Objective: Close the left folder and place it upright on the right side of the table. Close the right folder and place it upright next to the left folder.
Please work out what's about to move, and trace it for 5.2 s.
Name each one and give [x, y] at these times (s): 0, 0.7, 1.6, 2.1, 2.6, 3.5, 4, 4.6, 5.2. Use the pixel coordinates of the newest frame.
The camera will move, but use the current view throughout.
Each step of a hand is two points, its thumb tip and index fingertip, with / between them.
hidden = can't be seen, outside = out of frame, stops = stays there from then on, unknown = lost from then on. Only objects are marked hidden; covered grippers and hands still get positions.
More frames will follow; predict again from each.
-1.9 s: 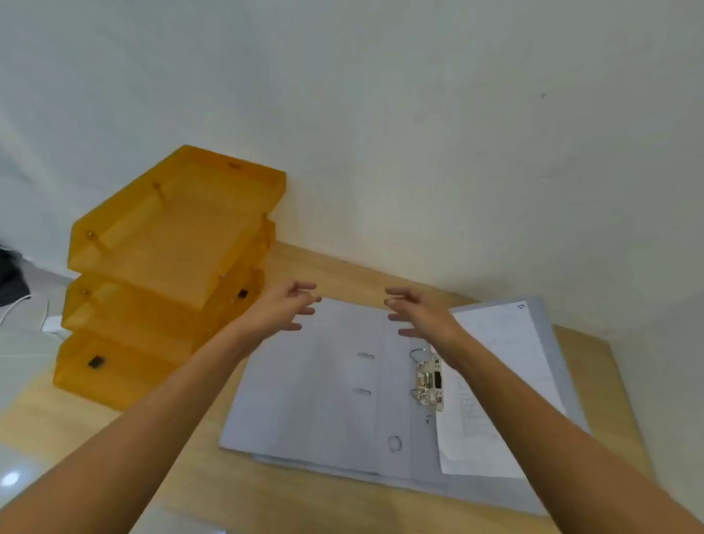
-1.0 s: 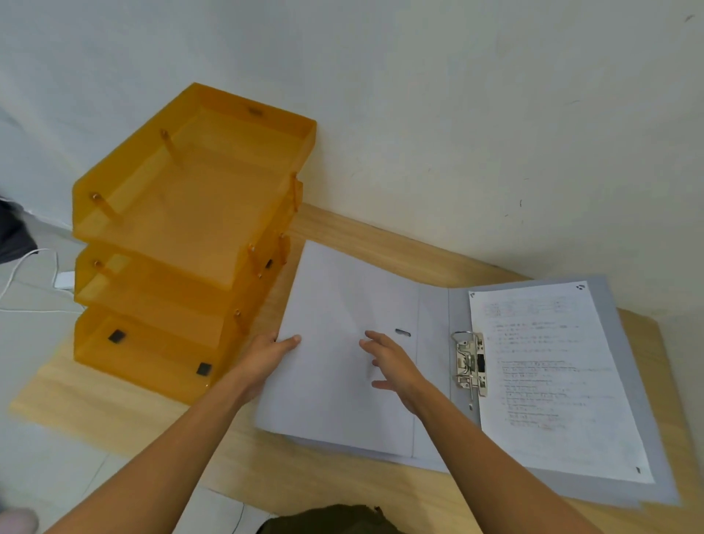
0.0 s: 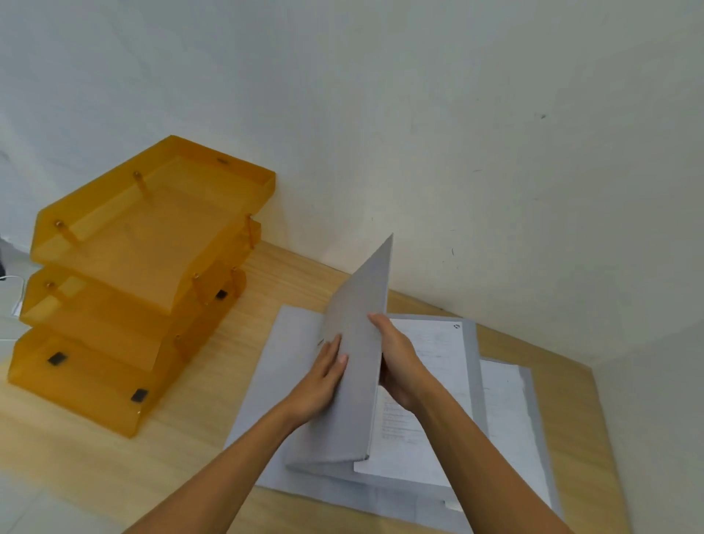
grey lever arch folder: [380, 380] [370, 392] [373, 390] [426, 373] [499, 344] [612, 408] [637, 406] [638, 403] [652, 401]
left hand: [342, 352]/[335, 333] [335, 393]/[304, 382] [295, 357]/[312, 385] [357, 346]/[372, 344] [538, 410]/[526, 344] [664, 487]/[669, 424] outside/[694, 400] [689, 487]/[686, 404] [652, 478]/[651, 424]
right hand: [366, 315]/[348, 326] [436, 408]/[446, 389] [433, 381]/[428, 373] [489, 366]/[502, 353] [539, 363]/[579, 317] [663, 482]/[693, 447] [697, 481]/outside outside [673, 502]/[679, 477]

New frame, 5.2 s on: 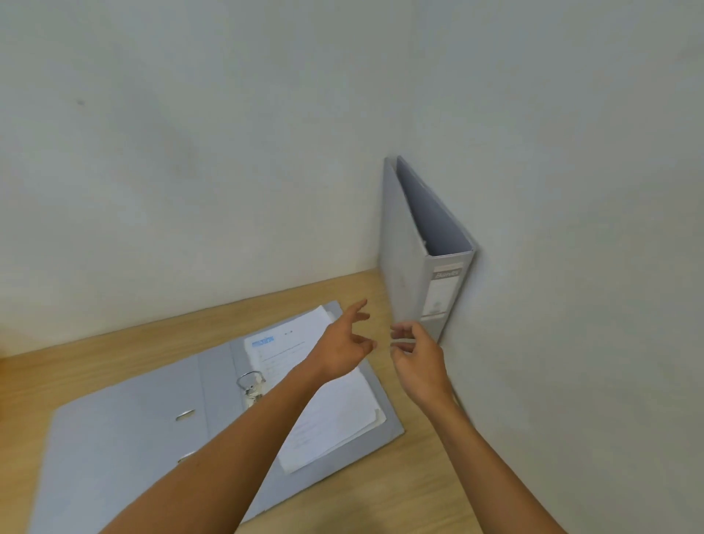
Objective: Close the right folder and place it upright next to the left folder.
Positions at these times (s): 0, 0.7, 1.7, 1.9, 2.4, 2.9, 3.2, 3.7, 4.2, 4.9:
grey lever arch folder: [220, 413] [251, 418] [192, 430] [197, 426] [193, 409] [239, 405] [234, 406] [237, 408] [228, 402] [297, 324]
left hand: [375, 342]/[367, 300] outside outside/[12, 431] outside/[27, 411] [109, 460]/[99, 434] [151, 477]/[131, 459] [150, 465]/[138, 442] [154, 445]/[149, 443] [137, 399]/[178, 400] [270, 412]/[251, 335]
right hand: [395, 349]/[390, 328] [166, 527]/[178, 495] outside/[17, 417] outside/[18, 408] [124, 398]/[128, 392] [254, 412]/[276, 367] [200, 439]/[216, 388] [179, 456]/[208, 409] [157, 383]/[201, 369] [267, 384]/[277, 328]

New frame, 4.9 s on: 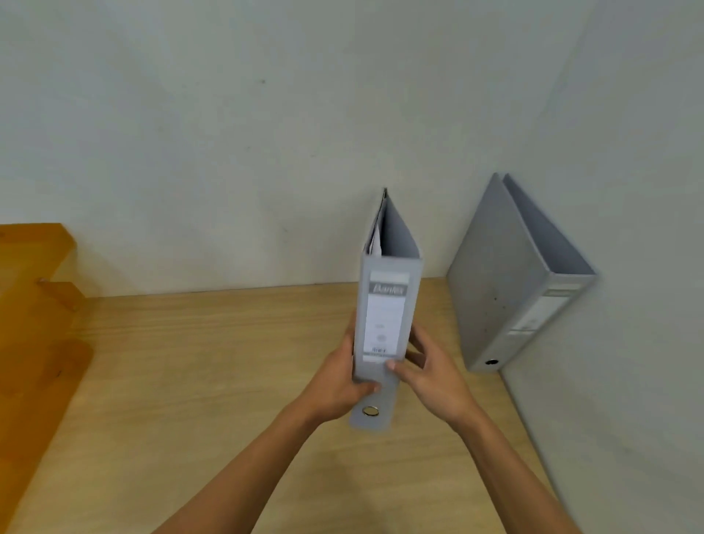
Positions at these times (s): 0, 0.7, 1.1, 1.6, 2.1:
grey lever arch folder: [385, 314] [468, 298] [482, 282] stops
left hand: [381, 387]/[368, 313] [460, 375]/[436, 305] [470, 354]/[449, 287] [470, 348]/[451, 285] [473, 348]/[451, 293]
right hand: [386, 361]/[396, 311] [481, 358]/[484, 332] [496, 334]/[507, 327] [490, 327]/[503, 330] [493, 334]/[498, 334]

